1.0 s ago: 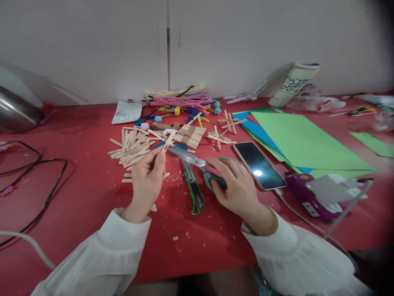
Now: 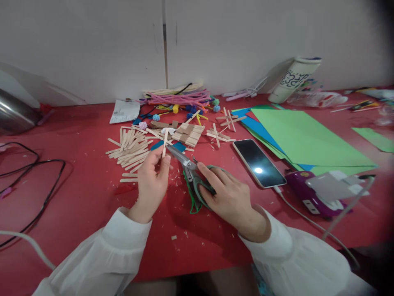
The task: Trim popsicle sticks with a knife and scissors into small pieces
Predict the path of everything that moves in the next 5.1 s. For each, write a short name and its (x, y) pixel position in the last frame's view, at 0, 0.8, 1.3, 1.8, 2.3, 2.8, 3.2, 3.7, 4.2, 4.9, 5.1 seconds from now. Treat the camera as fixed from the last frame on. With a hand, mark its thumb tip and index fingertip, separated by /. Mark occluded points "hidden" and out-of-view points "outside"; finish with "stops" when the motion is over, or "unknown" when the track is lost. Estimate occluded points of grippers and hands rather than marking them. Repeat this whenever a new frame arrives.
green-handled scissors: (191, 167) (195, 165) (197, 165) (199, 168) (200, 167) (198, 167) (199, 167) (202, 166) (198, 168) (201, 168) (224, 156)
wooden popsicle stick: (165, 144) (167, 143) (168, 146) (165, 145) (168, 147) (169, 147) (170, 148) (171, 149) (169, 151) (165, 146) (178, 156)
left hand: (168, 157)/(167, 151) (165, 154)/(167, 154) (162, 154)/(165, 156) (160, 154)/(161, 154) (164, 159)/(165, 154) (164, 158)/(166, 157) (165, 159)/(166, 157) (166, 158)/(168, 155) (161, 157)/(165, 156) (157, 153)/(156, 160) (168, 158)/(168, 162)
right hand: (203, 181)/(199, 165) (207, 179)/(201, 164) (211, 177)/(204, 163) (206, 181)/(204, 161) (211, 177)/(202, 162) (211, 176)/(202, 163) (211, 178)/(202, 163) (208, 180)/(205, 165) (208, 178)/(201, 164) (210, 178)/(203, 166) (209, 168)/(215, 157)

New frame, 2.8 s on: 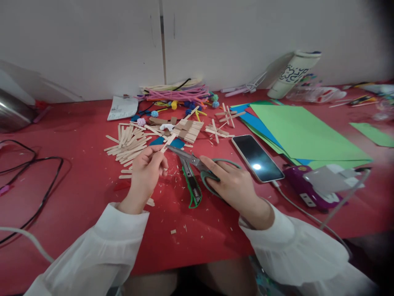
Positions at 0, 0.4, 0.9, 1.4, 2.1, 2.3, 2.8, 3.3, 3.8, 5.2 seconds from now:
green-handled scissors: (197, 163) (198, 162) (201, 162) (197, 163) (199, 163) (222, 151) (199, 141) (190, 151) (202, 146) (188, 158)
wooden popsicle stick: (167, 143) (168, 144) (169, 144) (168, 147) (163, 142) (176, 152) (175, 150) (169, 154) (187, 182) (157, 137)
left hand: (162, 154)/(165, 152) (163, 155)/(165, 153) (164, 154)/(167, 151) (160, 153)/(163, 151) (156, 148)/(154, 156) (167, 154)/(167, 157) (170, 151)/(165, 158) (180, 160)/(180, 168) (186, 180)/(185, 194) (155, 150)/(157, 155)
right hand: (210, 172)/(201, 158) (210, 173)/(201, 159) (207, 175)/(204, 160) (207, 173)/(200, 159) (209, 173)/(202, 162) (208, 163)/(214, 152) (191, 156)/(198, 141) (183, 170)/(190, 154) (191, 158)/(197, 150) (197, 170)/(192, 156)

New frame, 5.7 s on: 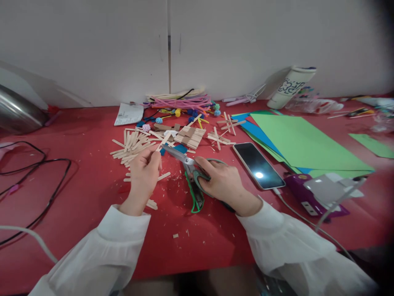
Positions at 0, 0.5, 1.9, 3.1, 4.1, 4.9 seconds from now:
green-handled scissors: (190, 164) (189, 163) (189, 165) (192, 163) (193, 161) (213, 152)
wooden popsicle stick: (163, 143) (162, 145) (163, 145) (166, 146) (168, 145) (176, 150)
left hand: (159, 155)/(163, 155) (158, 157)/(160, 155) (161, 154)/(166, 152) (162, 154)/(158, 162) (162, 153)/(163, 153) (170, 156)/(171, 159)
right hand: (200, 174)/(194, 160) (203, 172)/(194, 157) (198, 176)/(195, 161) (204, 173)/(197, 158) (197, 170)/(198, 157) (200, 156)/(204, 154)

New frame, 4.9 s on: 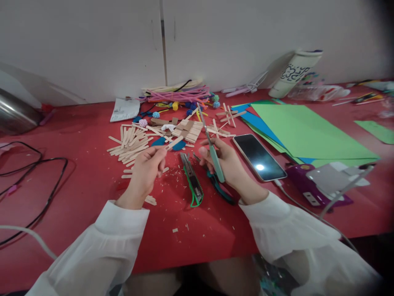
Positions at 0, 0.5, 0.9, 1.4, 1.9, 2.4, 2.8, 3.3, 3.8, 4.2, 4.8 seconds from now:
green-handled scissors: (211, 145) (211, 140) (207, 143) (210, 142) (219, 137) (210, 140) (218, 138) (204, 150) (191, 160) stops
wooden popsicle stick: (172, 145) (187, 158) (186, 161) (181, 160) (189, 151) (186, 155) (192, 156) (172, 140) (160, 133) (159, 136) (166, 141)
left hand: (166, 150)/(167, 154) (178, 160)/(174, 166) (180, 163)/(175, 169) (170, 150)/(168, 162) (185, 157)/(187, 167) (188, 164)/(188, 175) (185, 162)/(184, 168) (163, 149)/(166, 150) (153, 145)/(156, 145) (154, 147)/(156, 149) (160, 149)/(162, 151)
right hand: (197, 150)/(201, 148) (196, 156)/(205, 144) (195, 160)/(204, 146) (195, 158)/(204, 145) (205, 156)/(214, 141) (197, 156)/(203, 144) (202, 150)/(211, 140) (194, 162)/(196, 148) (190, 173)/(195, 160) (200, 171)/(195, 155) (203, 174)/(195, 154)

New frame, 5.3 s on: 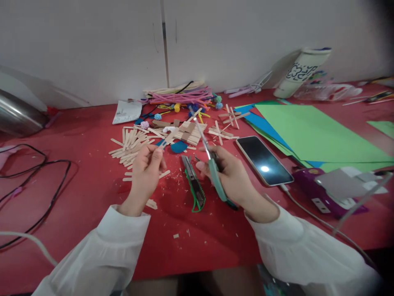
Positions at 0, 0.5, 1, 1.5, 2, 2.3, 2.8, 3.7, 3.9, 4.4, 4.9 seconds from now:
green-handled scissors: (209, 156) (219, 146) (213, 149) (193, 163) stops
wooden popsicle stick: (166, 139) (195, 165) (183, 150) (162, 146) (164, 146) (165, 146) (166, 148) (164, 144) (166, 144) (166, 147) (167, 150)
left hand: (161, 149)/(161, 156) (188, 169)/(186, 172) (178, 159)/(176, 164) (152, 148)/(156, 148) (151, 147)/(152, 148) (152, 148)/(155, 149) (153, 149)/(155, 151) (151, 147)/(153, 150) (153, 148)/(154, 149) stops
right hand: (195, 164)/(199, 156) (202, 156)/(208, 147) (200, 160)/(207, 151) (193, 178)/(194, 156) (201, 172)/(197, 158) (201, 171)/(198, 157) (207, 170)/(198, 158) (200, 172)/(198, 158) (196, 174)/(198, 158) (203, 171)/(199, 158) (210, 172)/(199, 161)

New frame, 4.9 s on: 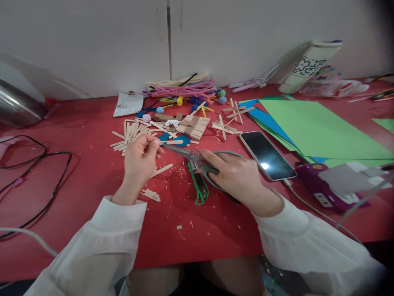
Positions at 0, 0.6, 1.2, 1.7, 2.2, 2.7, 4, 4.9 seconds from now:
wooden popsicle stick: (171, 142) (170, 140) (165, 133) (162, 134) (161, 134) (162, 133) (162, 132) (165, 133)
right hand: (214, 165)/(203, 154) (211, 166)/(202, 154) (200, 163)/(203, 149) (206, 168)/(200, 149) (204, 163)/(199, 149) (207, 163)/(198, 148) (207, 163)/(198, 149) (211, 163)/(201, 150)

